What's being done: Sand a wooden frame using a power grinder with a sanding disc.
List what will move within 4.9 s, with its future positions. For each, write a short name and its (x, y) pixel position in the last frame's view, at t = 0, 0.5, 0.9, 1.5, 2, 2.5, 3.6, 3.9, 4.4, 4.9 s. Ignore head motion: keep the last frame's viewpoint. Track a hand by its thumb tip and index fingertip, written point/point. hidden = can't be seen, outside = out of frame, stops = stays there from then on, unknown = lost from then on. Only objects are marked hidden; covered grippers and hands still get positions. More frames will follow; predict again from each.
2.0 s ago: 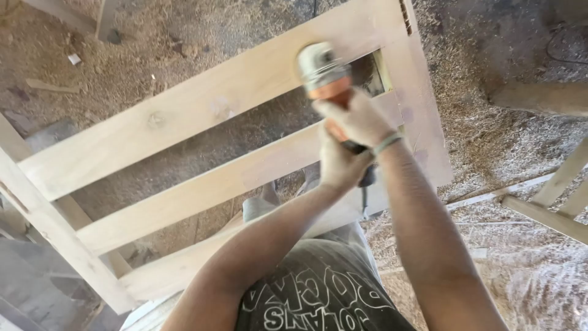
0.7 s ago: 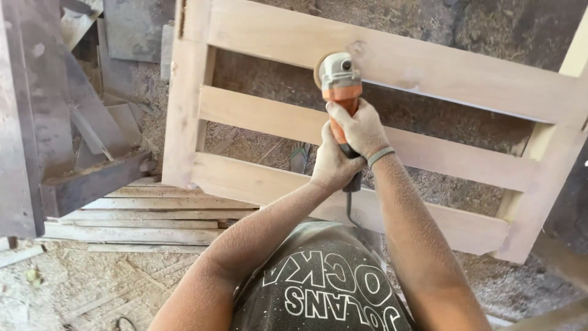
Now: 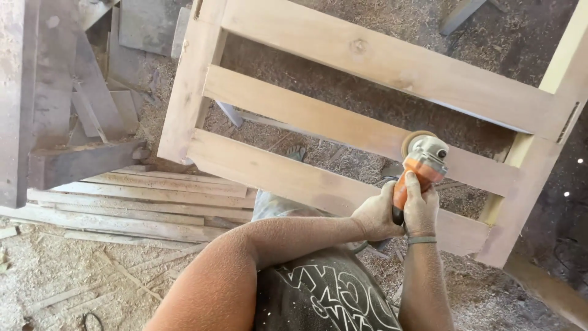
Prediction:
orange angle grinder with sanding disc: (418, 177) (377, 156) (325, 141) (279, 132) (279, 126) (270, 128) (263, 143) (284, 141) (259, 137) (264, 127)
left hand: (410, 231)/(394, 184) (374, 212)/(358, 173) (336, 195)/(315, 163) (297, 180)/(276, 151) (295, 174)/(271, 142) (291, 175)/(266, 146) (294, 180)/(267, 157) (306, 187)/(280, 156) (295, 176)/(264, 152) (298, 168)/(269, 146)
right hand: (411, 173)/(408, 170) (366, 156)/(365, 155) (314, 143)/(318, 141) (264, 137)/(274, 136) (268, 130)/(279, 130) (259, 134)/(272, 133) (248, 151)/(271, 142) (270, 147)/(288, 142) (245, 144)/(260, 137) (250, 139)/(264, 138)

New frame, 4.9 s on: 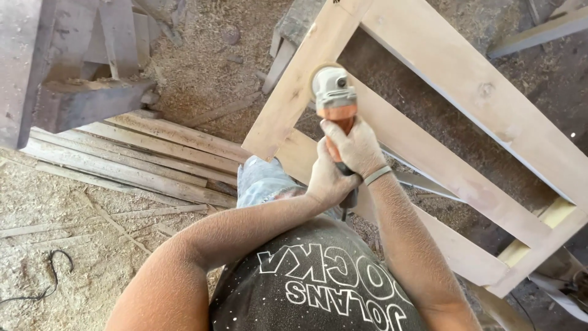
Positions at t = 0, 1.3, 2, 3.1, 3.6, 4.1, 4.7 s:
orange angle grinder with sanding disc: (338, 119) (345, 122) (342, 125) (357, 114) (346, 129) (348, 127) (340, 134)
left hand: (364, 173)/(332, 138) (368, 177)/(337, 139) (367, 177)/(335, 138) (382, 168)/(349, 131) (380, 180)/(341, 145) (381, 179)/(345, 145) (375, 184)/(337, 149)
right hand: (322, 128)/(330, 128) (330, 128)/(342, 128) (329, 131)/(340, 128) (339, 122)/(349, 120) (337, 133)/(347, 122) (331, 141)/(343, 134) (328, 141)/(343, 133)

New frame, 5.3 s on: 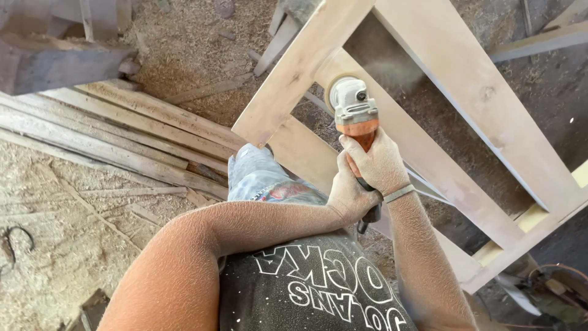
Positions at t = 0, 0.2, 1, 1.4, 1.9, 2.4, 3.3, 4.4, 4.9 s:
orange angle grinder with sanding disc: (359, 135) (362, 140) (353, 99) (380, 135) (422, 177) (337, 118) (378, 175) (447, 203) (391, 157)
left hand: (386, 190)/(351, 147) (386, 194)/(355, 152) (377, 158)/(344, 116) (391, 194)/(366, 144) (397, 225)/(394, 181) (343, 175)/(324, 136) (392, 229)/(374, 181) (416, 241)/(418, 203) (372, 208)/(372, 164)
right hand: (343, 139)/(360, 133) (348, 146)/(364, 139) (336, 101)/(349, 105) (367, 134)/(376, 135) (413, 171)/(408, 171) (323, 121)/(327, 120) (366, 175)/(384, 178) (448, 198)/(438, 196) (385, 152)/(384, 152)

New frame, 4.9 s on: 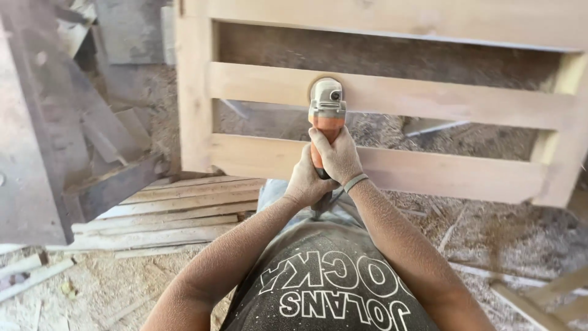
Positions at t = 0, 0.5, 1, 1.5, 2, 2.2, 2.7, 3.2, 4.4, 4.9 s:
orange angle grinder with sanding disc: (327, 128) (220, 122) (347, 124) (460, 128) (516, 128) (524, 125) (517, 127) (509, 141) (432, 131) (346, 126)
left hand: (343, 183)/(319, 144) (260, 159)/(239, 139) (378, 174)/(348, 138) (469, 186)/(444, 147) (522, 185)/(493, 141) (516, 183)/(491, 145) (512, 184)/(491, 142) (515, 197)/(488, 153) (442, 185)/(415, 153) (384, 165)/(354, 144)
right hand: (312, 130)/(319, 127) (206, 131)/(226, 124) (328, 130)/(351, 123) (445, 128)/(441, 127) (508, 125)/(498, 125) (514, 123)/(502, 130) (500, 125)/(491, 130) (502, 138)/(503, 136) (424, 132)/(418, 130) (335, 129)/(338, 122)

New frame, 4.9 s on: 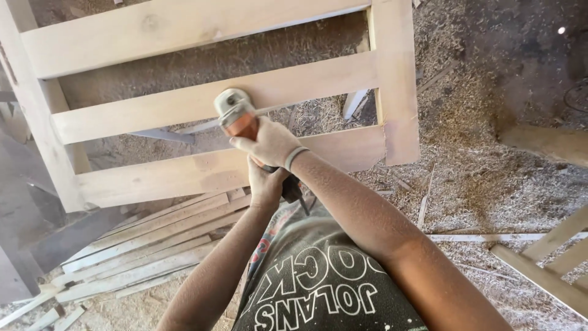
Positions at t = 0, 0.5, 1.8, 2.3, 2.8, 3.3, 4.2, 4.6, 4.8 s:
orange angle grinder with sanding disc: (249, 132) (329, 127) (316, 107) (230, 120) (260, 114) (383, 104) (309, 112) (224, 120) (181, 133)
left hand: (291, 161)/(267, 147) (370, 160)/(337, 140) (340, 158)/(312, 130) (265, 163)/(241, 143) (302, 144)/(277, 136) (409, 155)/(379, 131) (333, 155)/(307, 135) (257, 154)/(241, 144) (224, 162)/(209, 148)
right hand: (236, 139)/(247, 130) (313, 141)/(329, 127) (303, 112)/(307, 118) (212, 125)/(223, 123) (243, 128)/(267, 118) (366, 109)/(375, 108) (290, 114)/(303, 110) (209, 133)/(224, 122) (172, 147)/(193, 134)

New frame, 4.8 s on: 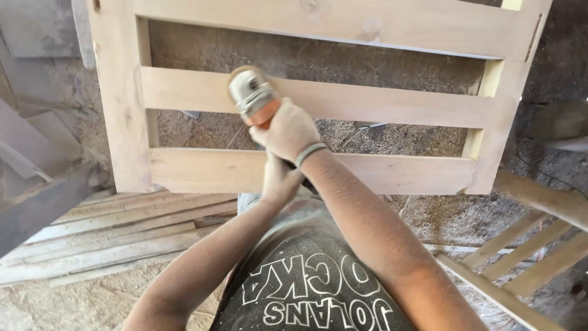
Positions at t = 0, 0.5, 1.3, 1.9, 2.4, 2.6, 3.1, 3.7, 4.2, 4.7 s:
orange angle grinder with sanding disc: (266, 116) (372, 135) (508, 179) (494, 185) (489, 186) (495, 181) (477, 185) (488, 200) (486, 194) (490, 190)
left hand: (315, 156)/(289, 136) (217, 82)/(205, 68) (239, 46)/(221, 48) (227, 43)/(214, 48) (231, 43)/(217, 47) (236, 41)/(221, 46) (240, 40)/(224, 46) (239, 35)/(222, 41) stops
right hand: (253, 129)/(275, 118) (354, 140)/(373, 121) (495, 169)/(501, 166) (477, 177)/(485, 175) (477, 178)/(485, 176) (480, 176)/(486, 173) (467, 178)/(474, 175) (476, 189)/(483, 188) (474, 183)/(483, 181) (479, 178)/(486, 176)

